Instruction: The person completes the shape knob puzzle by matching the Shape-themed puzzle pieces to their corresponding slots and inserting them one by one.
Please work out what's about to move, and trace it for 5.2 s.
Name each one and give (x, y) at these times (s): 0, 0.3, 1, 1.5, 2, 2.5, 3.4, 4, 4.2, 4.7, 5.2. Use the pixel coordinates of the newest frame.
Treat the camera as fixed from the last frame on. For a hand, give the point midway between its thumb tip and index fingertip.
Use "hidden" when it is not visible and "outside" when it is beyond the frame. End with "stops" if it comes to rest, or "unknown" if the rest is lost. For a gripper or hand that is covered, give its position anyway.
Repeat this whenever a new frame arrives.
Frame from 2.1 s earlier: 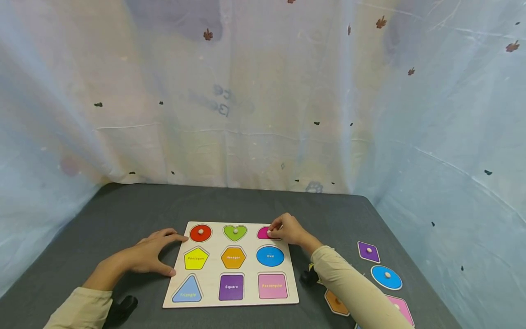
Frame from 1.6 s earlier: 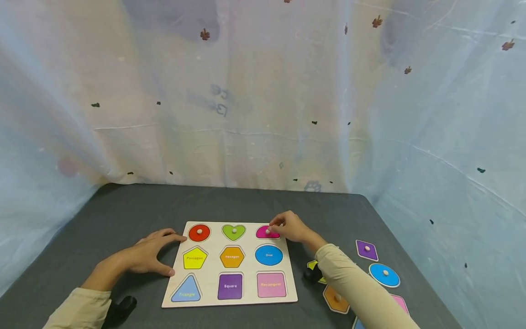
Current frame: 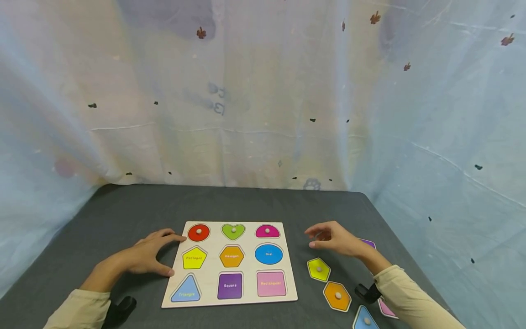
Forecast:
yellow pentagon puzzle piece: (319, 270) (319, 270) (319, 270) (319, 270) (318, 269) (313, 261) (282, 251) (266, 246) (261, 246) (246, 247) (232, 247)
right hand: (305, 241) (312, 251) (317, 268) (316, 270) (316, 272) (311, 263) (279, 253) (262, 249) (256, 248) (242, 249) (228, 248)

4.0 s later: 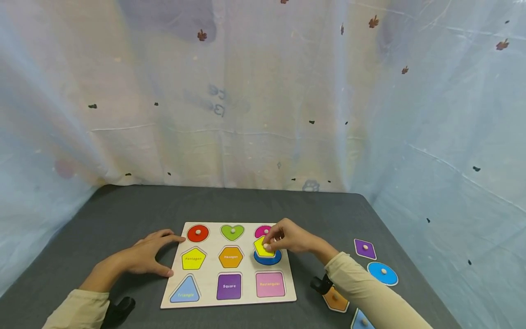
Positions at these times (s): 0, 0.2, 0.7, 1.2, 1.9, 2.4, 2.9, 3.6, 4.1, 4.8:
yellow pentagon puzzle piece: (265, 247) (260, 246) (245, 247) (232, 248) (208, 250) (200, 255) (192, 257) stops
right hand: (261, 249) (255, 249) (242, 250) (227, 249) (204, 251) (196, 256) (188, 258) stops

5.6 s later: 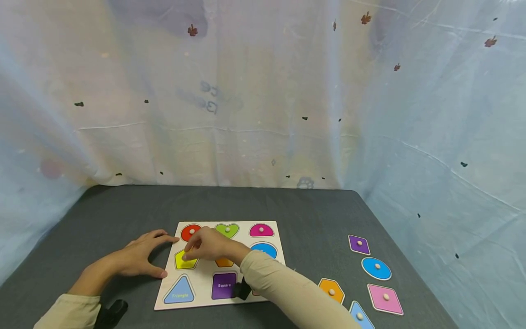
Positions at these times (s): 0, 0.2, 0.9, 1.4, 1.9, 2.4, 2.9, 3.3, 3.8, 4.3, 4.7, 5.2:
right hand: (179, 258) (184, 255) (206, 245) (232, 235) (256, 235) (281, 240) (299, 254) (312, 265) (326, 285) (327, 292) stops

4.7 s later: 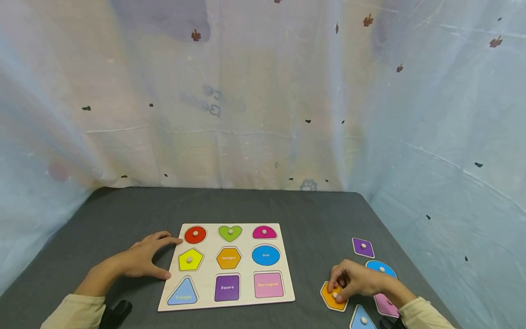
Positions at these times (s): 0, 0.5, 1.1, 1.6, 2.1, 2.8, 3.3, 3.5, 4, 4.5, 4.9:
orange hexagon puzzle piece: (334, 296) (333, 293) (327, 276) (315, 266) (300, 261) (278, 254) (264, 250) (259, 249) (247, 249) (234, 251) (229, 254)
right hand: (331, 298) (330, 294) (323, 277) (310, 268) (295, 263) (274, 255) (259, 251) (254, 250) (242, 249) (230, 251) (224, 254)

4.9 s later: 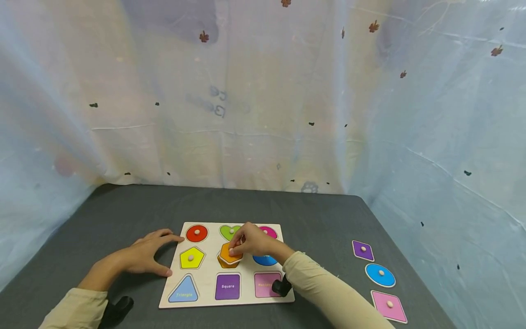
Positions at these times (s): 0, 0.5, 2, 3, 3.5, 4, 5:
right hand: (225, 254) (224, 255) (224, 259) (233, 249) (247, 246) (269, 247) (325, 251)

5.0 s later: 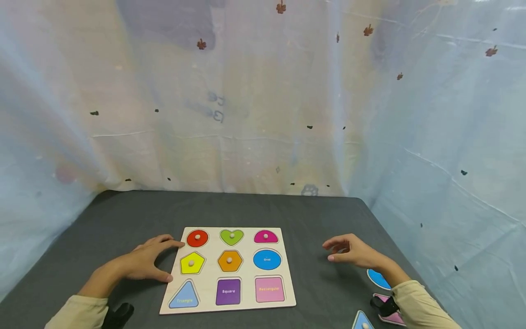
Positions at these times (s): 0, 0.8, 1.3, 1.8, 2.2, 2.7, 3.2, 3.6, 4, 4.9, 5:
blue oval puzzle piece: (380, 279) (380, 279) (380, 279) (382, 278) (382, 277) (382, 277) (376, 271) (368, 265) (357, 261) (330, 252) (327, 251)
right hand: (325, 254) (362, 263) (379, 272) (383, 279) (382, 278) (381, 277) (376, 270) (368, 264) (356, 260) (329, 252) (326, 251)

